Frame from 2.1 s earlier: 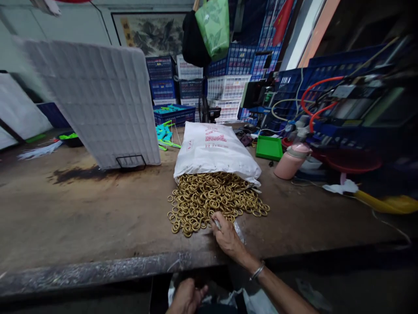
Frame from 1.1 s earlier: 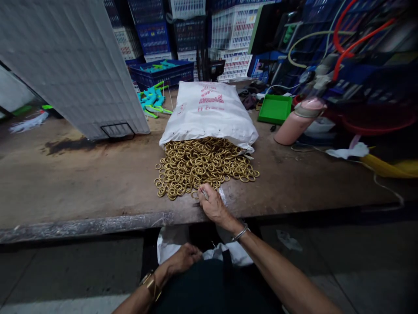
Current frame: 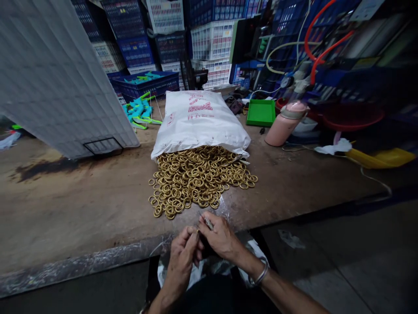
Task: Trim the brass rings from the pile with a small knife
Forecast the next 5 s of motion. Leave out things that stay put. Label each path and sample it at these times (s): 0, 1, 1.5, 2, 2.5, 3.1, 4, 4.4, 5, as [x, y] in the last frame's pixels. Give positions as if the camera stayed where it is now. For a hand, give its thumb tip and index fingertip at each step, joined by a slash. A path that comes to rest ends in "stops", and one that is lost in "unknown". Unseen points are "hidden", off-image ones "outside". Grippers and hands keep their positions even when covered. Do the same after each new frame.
small knife with white-wrapped handle: [208, 223] [201, 231] [185, 210] [196, 203] [202, 211] [199, 219] [188, 214] [189, 212] [207, 207]
brass ring: [197, 232] [190, 232] [185, 241] hidden hidden hidden [178, 252] [174, 246] hidden
brass ring: hidden hidden hidden [189, 207] [192, 216] [189, 217] [184, 231] [175, 240] hidden
left hand: [198, 231]/[201, 243] [197, 235]/[200, 244] [184, 234]/[188, 238] [183, 220]/[184, 218] [194, 217]/[195, 221] [192, 216]/[193, 221] [183, 227]/[190, 233] [175, 222]/[177, 228] [193, 218]/[193, 222]
right hand: [199, 222]/[202, 229] [210, 236]/[202, 232] [196, 214]/[185, 199] [196, 207]/[190, 204] [192, 212]/[197, 215] [209, 225]/[198, 219] [197, 215]/[191, 208] [200, 212]/[194, 208] [195, 210]/[199, 216]

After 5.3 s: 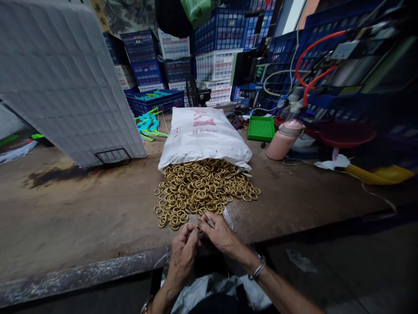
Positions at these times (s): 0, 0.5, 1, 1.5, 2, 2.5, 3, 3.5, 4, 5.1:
small knife with white-wrapped handle: [210, 222] [210, 220] [198, 230] [197, 231] [201, 224] [196, 233] [196, 232] [206, 216] [198, 213] [203, 218]
brass ring: [197, 227] [195, 227] [191, 224] [190, 230] [195, 230] [191, 228] [190, 230] [187, 234] [179, 245] hidden
left hand: [198, 228]/[199, 236] [191, 224]/[191, 231] [189, 228]/[190, 229] [191, 229]/[192, 235] [191, 230]/[193, 239] [189, 230]/[189, 236] [190, 230]/[190, 235] [186, 234]/[190, 240] [180, 232]/[182, 235] [193, 224]/[193, 230]
right hand: [200, 222]/[203, 227] [203, 221]/[202, 220] [205, 239]/[197, 234] [207, 240]/[197, 234] [208, 233]/[200, 229] [205, 241]/[194, 233] [206, 240]/[196, 234] [212, 220]/[206, 217] [204, 216]/[201, 213] [194, 217]/[197, 224]

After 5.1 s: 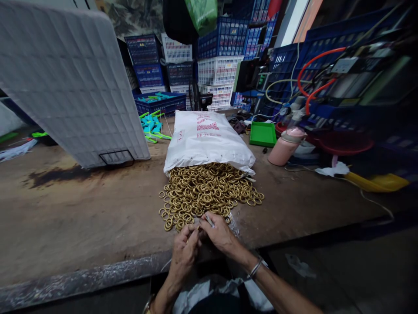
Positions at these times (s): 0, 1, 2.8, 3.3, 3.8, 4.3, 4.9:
small knife with white-wrapped handle: [210, 222] [200, 234] [149, 210] [177, 216] [210, 223] [211, 223] [201, 235]
brass ring: [199, 227] [192, 233] hidden hidden hidden hidden hidden
right hand: [201, 220]/[204, 228] [209, 240]/[200, 234] [154, 218]/[156, 212] unknown

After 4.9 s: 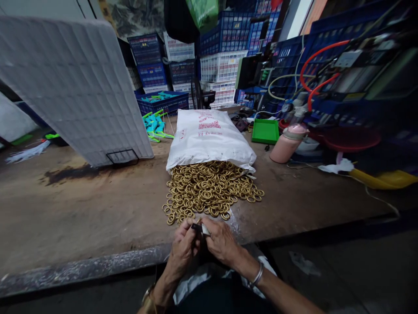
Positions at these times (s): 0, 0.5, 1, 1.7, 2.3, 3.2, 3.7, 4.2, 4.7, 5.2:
small knife with white-wrapped handle: [202, 229] [201, 227] [212, 209] [209, 193] [215, 202] [210, 212] [202, 221] [209, 216] [202, 220] [205, 221]
brass ring: [197, 222] [196, 224] [203, 229] [191, 235] hidden hidden hidden hidden hidden hidden
brass ring: hidden hidden hidden hidden [204, 216] [199, 220] [194, 219] [180, 237] hidden hidden
brass ring: hidden hidden hidden hidden hidden hidden hidden [204, 219] [199, 221] [195, 224]
left hand: [198, 225]/[198, 228] [199, 223]/[198, 230] [201, 230]/[203, 239] [192, 226]/[193, 226] [203, 219]/[205, 212] [198, 221]/[200, 226] [195, 219]/[195, 226] [182, 220]/[186, 227] [179, 225]/[180, 226] [198, 224]/[196, 220]
right hand: [209, 234]/[200, 230] [211, 233]/[201, 227] [220, 215]/[214, 212] [212, 197]/[210, 197] [207, 207]/[207, 208] [201, 212]/[203, 221] [210, 229]/[200, 226] [216, 221]/[210, 218] [209, 225]/[205, 221] [200, 223]/[203, 229]

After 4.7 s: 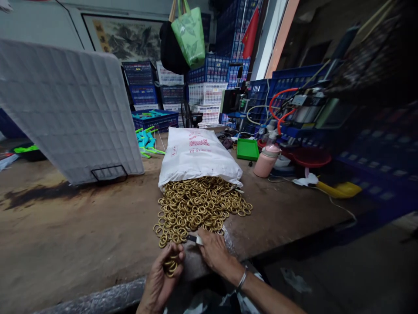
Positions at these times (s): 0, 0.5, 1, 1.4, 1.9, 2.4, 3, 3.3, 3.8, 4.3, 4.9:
small knife with white-wrapped handle: [195, 239] [200, 239] [200, 233] [203, 234] [198, 240] [194, 245] [196, 219] [199, 217] [206, 220] [203, 224] [204, 225]
brass ring: [193, 241] [189, 244] [191, 242] [192, 244] [190, 241] [188, 242] [179, 265] [180, 260] hidden hidden hidden
left hand: [174, 246]/[175, 247] [194, 243]/[191, 239] [191, 242]/[192, 246] [191, 242]/[194, 248] [188, 240]/[189, 247] [188, 244]/[188, 253] [182, 246]/[185, 246] [182, 244]/[184, 249] [198, 239]/[198, 230] [196, 236]/[199, 238] [191, 234]/[193, 240]
right hand: [203, 244]/[199, 240] [195, 242]/[199, 248] [191, 236]/[194, 246] [193, 236]/[195, 243] [199, 243]/[193, 244] [202, 251]/[192, 243] [204, 222]/[199, 218] [203, 220]/[200, 220] [200, 224]/[197, 224] [194, 228]/[196, 233] [197, 227]/[198, 236]

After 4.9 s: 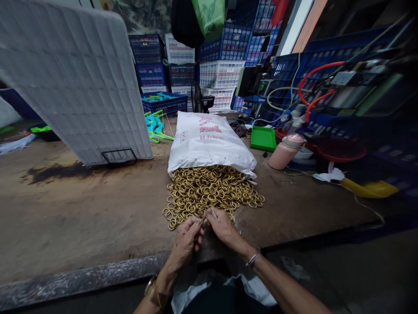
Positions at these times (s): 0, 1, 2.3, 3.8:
small knife with white-wrapped handle: [214, 213] [207, 217] [204, 224] [198, 235]
brass ring: [202, 222] [197, 224] [194, 235] [188, 240]
left hand: [201, 221]/[202, 227] [195, 222]/[196, 227] [197, 232]/[195, 236] [192, 231]/[189, 238]
right hand: [207, 214]/[207, 223] [198, 219]/[200, 231] [195, 223]/[198, 232] [207, 233]/[200, 233]

